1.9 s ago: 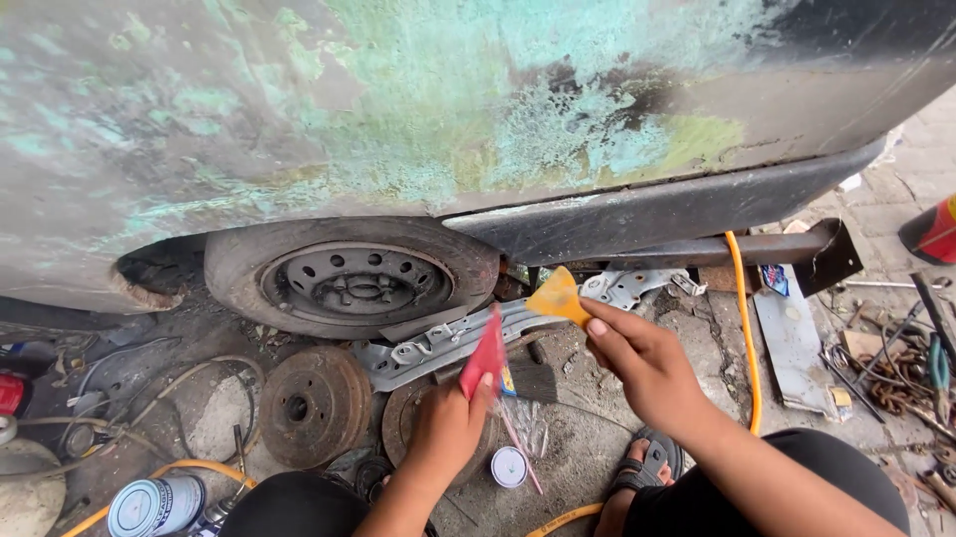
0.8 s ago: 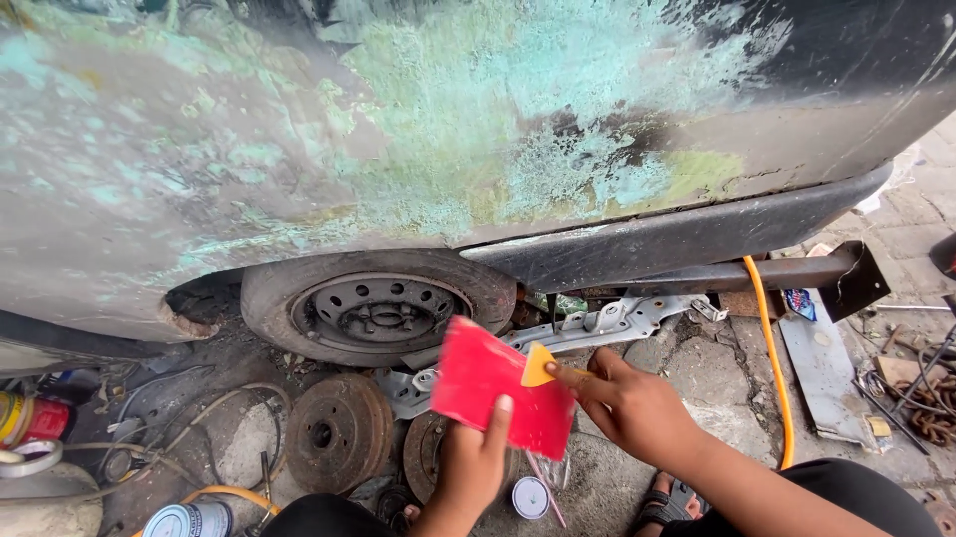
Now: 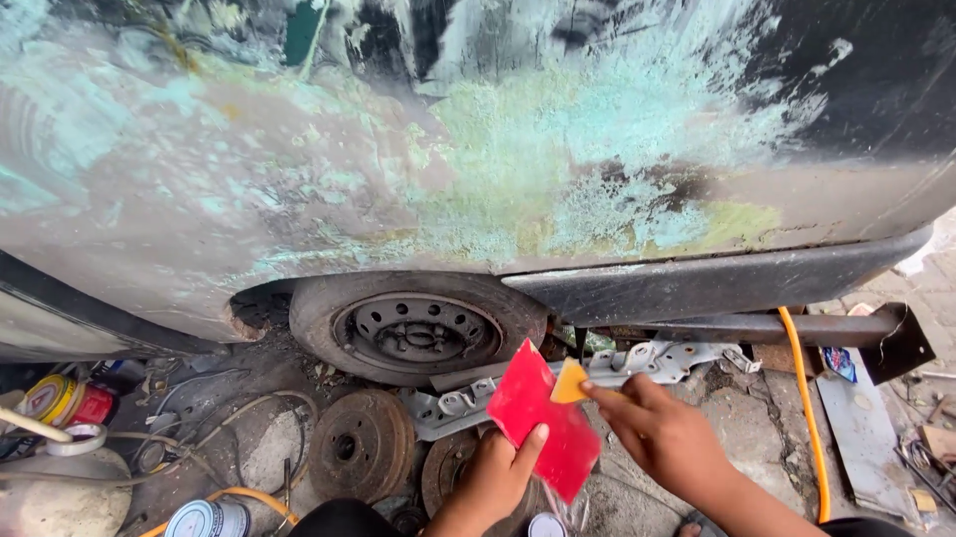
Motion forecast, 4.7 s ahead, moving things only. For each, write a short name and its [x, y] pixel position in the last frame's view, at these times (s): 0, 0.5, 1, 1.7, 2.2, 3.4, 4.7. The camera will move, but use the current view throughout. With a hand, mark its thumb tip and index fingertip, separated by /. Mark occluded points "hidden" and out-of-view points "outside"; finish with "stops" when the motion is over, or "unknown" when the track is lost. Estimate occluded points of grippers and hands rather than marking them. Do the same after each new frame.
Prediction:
red rectangular plastic spreader: [544, 421] [512, 404] [517, 402] [517, 400] [529, 393] [494, 379] [549, 410]
yellow plastic putty scraper: [575, 385] [619, 368] [628, 374] [637, 370] [639, 366] [597, 378] [625, 394]
left hand: [542, 429]/[540, 450] [511, 424]/[508, 392] [517, 423]/[516, 395] [505, 421]/[530, 377] [531, 422]/[532, 382] [472, 392]/[493, 372] [543, 426]/[571, 422]
right hand: [609, 418]/[587, 386] [641, 384]/[630, 369] [655, 393]/[643, 375] [663, 391]/[636, 371] [651, 391]/[638, 353] [630, 413]/[607, 381] [655, 404]/[625, 386]

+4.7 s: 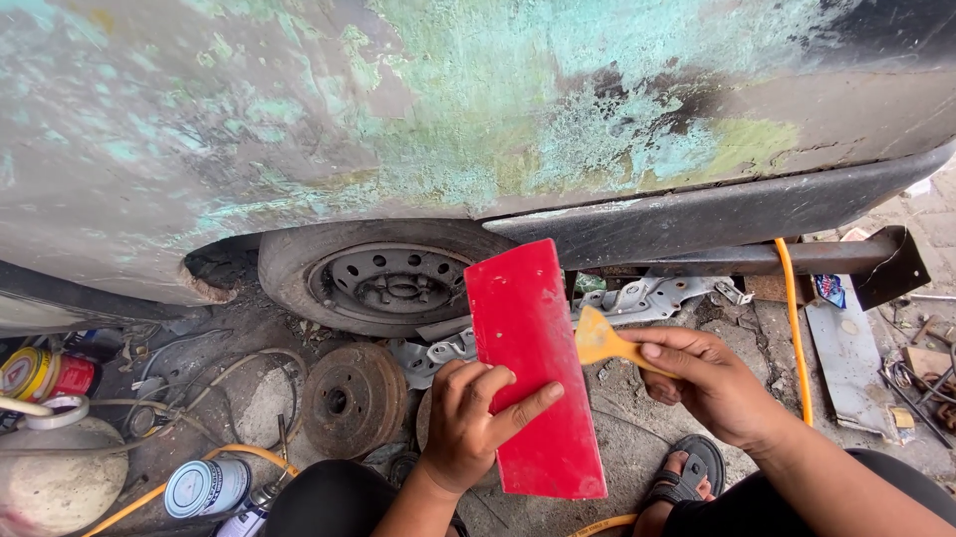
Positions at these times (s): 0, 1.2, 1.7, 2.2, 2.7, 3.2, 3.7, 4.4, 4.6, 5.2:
red rectangular plastic spreader: [533, 370] [534, 383] [583, 409] [508, 362] [504, 382] [509, 352] [484, 280] outside [547, 55] [574, 131]
yellow plastic putty scraper: [615, 346] [655, 321] [599, 375] [603, 325] [557, 359] outside [620, 213] [653, 282] [658, 279] [690, 264]
left hand: [527, 387]/[557, 383] [555, 417]/[583, 410] [616, 450]/[628, 443] [508, 373]/[502, 352] [491, 390]/[516, 358] [506, 366]/[510, 360] [482, 310]/[469, 243] outside [581, 71]/outside [607, 135]/[667, 21]
right hand: [647, 355]/[616, 337] [695, 343]/[666, 317] [626, 381]/[604, 377] [645, 368]/[619, 343] [578, 369]/[560, 353] [659, 51]/outside [637, 272]/[633, 217] [673, 327]/[653, 282] [678, 323]/[658, 278] [711, 313]/[693, 270]

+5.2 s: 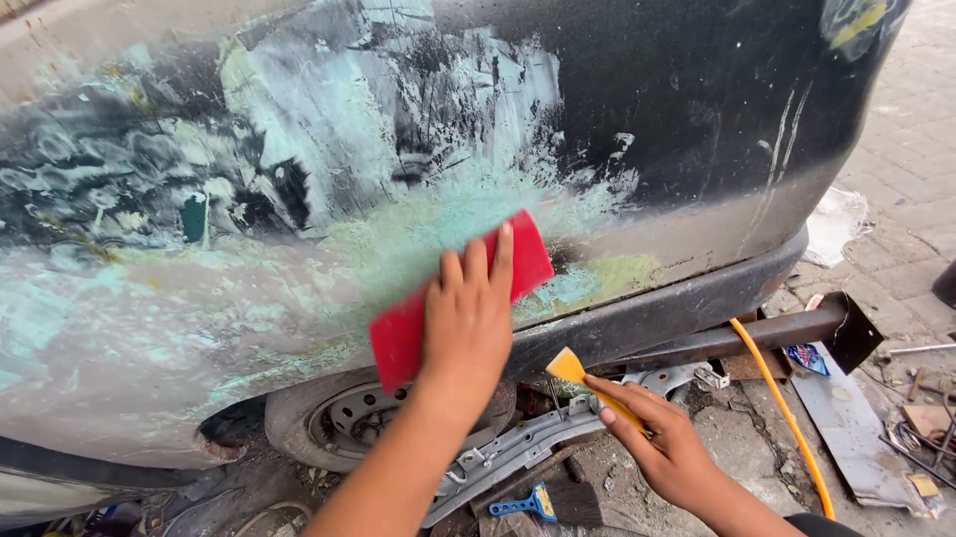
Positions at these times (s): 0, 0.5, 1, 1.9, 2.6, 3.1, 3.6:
red rectangular plastic spreader: [460, 298] [518, 459] [491, 462] [500, 459] [497, 468] [495, 475] [486, 478]
yellow plastic putty scraper: [583, 376] [533, 408] [523, 416] [575, 238] [602, 253] [515, 444] [509, 437]
left hand: [487, 295]/[502, 225] [510, 485]/[535, 421] [492, 475]/[493, 492] [504, 477]/[496, 472] [499, 482]/[498, 477] [490, 491]/[496, 447] [486, 491]/[484, 497]
right hand: [605, 415]/[588, 379] [561, 444]/[535, 438] [545, 450]/[527, 411] [589, 280]/[582, 238] [607, 299]/[605, 255] [530, 459]/[511, 453] [540, 465]/[512, 437]

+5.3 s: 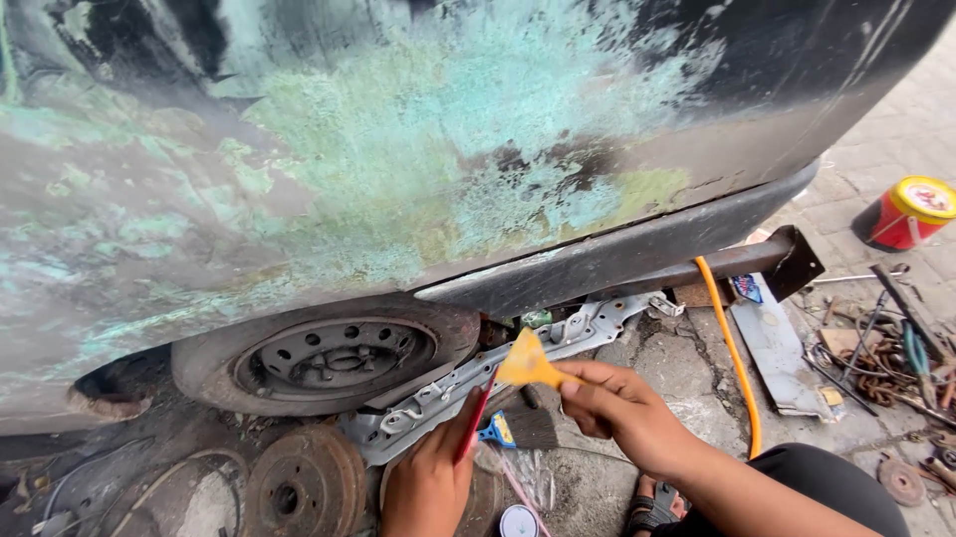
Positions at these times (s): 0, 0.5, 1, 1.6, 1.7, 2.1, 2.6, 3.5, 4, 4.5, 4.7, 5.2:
red rectangular plastic spreader: [476, 418] [465, 394] [448, 359] [591, 159] [580, 168] [565, 268] [544, 414] [492, 452] [447, 399] [434, 392] [434, 397] [490, 424]
yellow plastic putty scraper: [542, 370] [554, 324] [659, 126] [675, 240] [689, 242] [685, 249] [557, 359] [524, 384] [540, 279] [495, 232] [497, 243] [523, 378]
right hand: [570, 383]/[537, 372] [579, 355]/[559, 321] [678, 186]/[669, 123] [689, 282]/[680, 244] [698, 281]/[692, 241] [694, 292]/[684, 250] [582, 381]/[552, 365] [539, 396]/[517, 386] [559, 327]/[539, 277] [525, 273]/[498, 234] [518, 289]/[498, 248] [537, 392]/[521, 395]

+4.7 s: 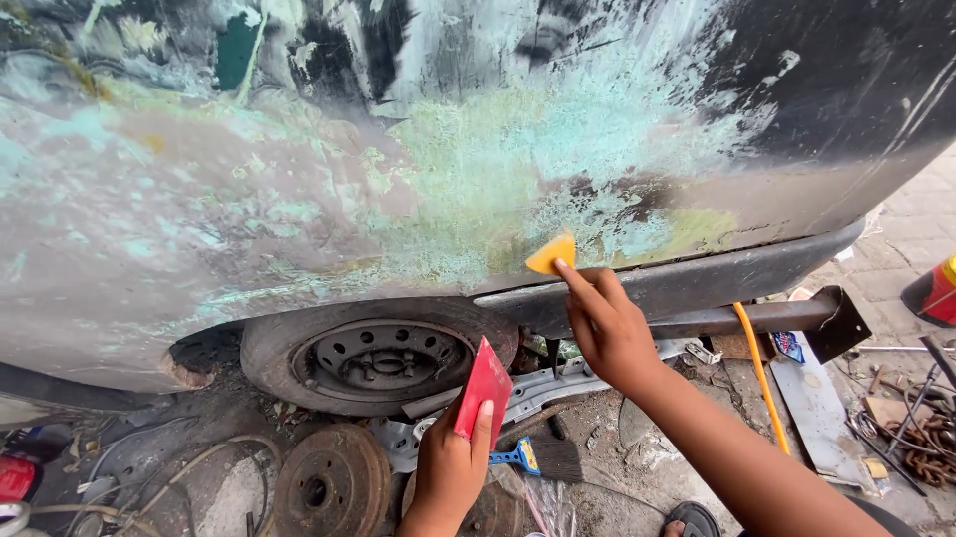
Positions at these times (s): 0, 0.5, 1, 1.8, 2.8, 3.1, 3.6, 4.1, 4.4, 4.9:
red rectangular plastic spreader: [484, 395] [535, 424] [520, 410] [515, 411] [394, 393] [392, 389] [335, 401] [187, 238] [305, 293] [394, 313]
yellow plastic putty scraper: [557, 261] [566, 391] [558, 397] [557, 395] [347, 209] [386, 252] [479, 306] [551, 364] [545, 373] [551, 378]
left hand: [488, 410]/[488, 410] [532, 450]/[532, 399] [525, 427]/[527, 437] [497, 442]/[505, 384] [384, 401]/[401, 395] [382, 403]/[398, 390] [321, 407]/[345, 411] [228, 282]/[151, 221] [307, 316]/[262, 252] [386, 348]/[374, 279]
right hand: [572, 304]/[559, 265] [578, 405]/[562, 407] [588, 419]/[560, 385] [572, 406]/[554, 408] [426, 249]/[355, 211] [432, 300]/[394, 250] [514, 351]/[489, 302] [569, 402]/[558, 351] [565, 410]/[549, 358] [571, 413]/[553, 370]

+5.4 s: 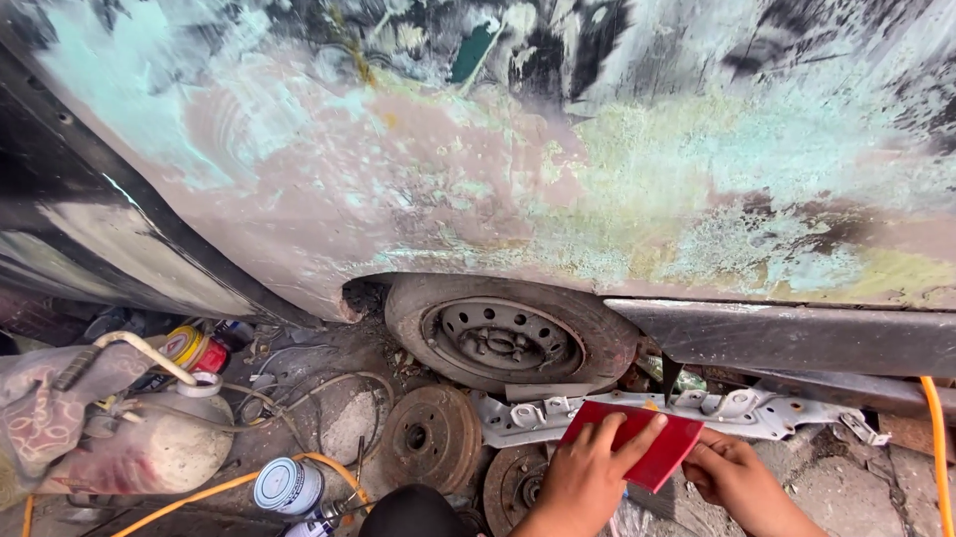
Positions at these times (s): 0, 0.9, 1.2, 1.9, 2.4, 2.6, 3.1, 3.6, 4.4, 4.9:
red rectangular plastic spreader: [633, 443] [590, 432] [620, 428] [555, 417] [601, 405] [575, 399] [573, 387] [549, 392] [333, 207] [390, 178]
yellow plastic putty scraper: [651, 407] [648, 424] [690, 401] [652, 415] [678, 388] [637, 406] [616, 297] [504, 84] [573, 315] [628, 384]
left hand: [612, 472]/[658, 415] [599, 457]/[592, 401] [602, 460]/[623, 401] [561, 430]/[565, 401] [596, 421]/[600, 412] [575, 415]/[583, 406] [568, 409]/[569, 391] [548, 395]/[546, 390] [342, 210]/[320, 168] [400, 211]/[365, 148]
right hand: [682, 449]/[661, 443] [664, 451]/[651, 429] [711, 424]/[700, 434] [669, 441]/[653, 412] [700, 439]/[688, 394] [669, 446]/[651, 407] [643, 336]/[620, 295] [566, 143]/[515, 96] [602, 369]/[578, 318] [649, 431]/[632, 380]

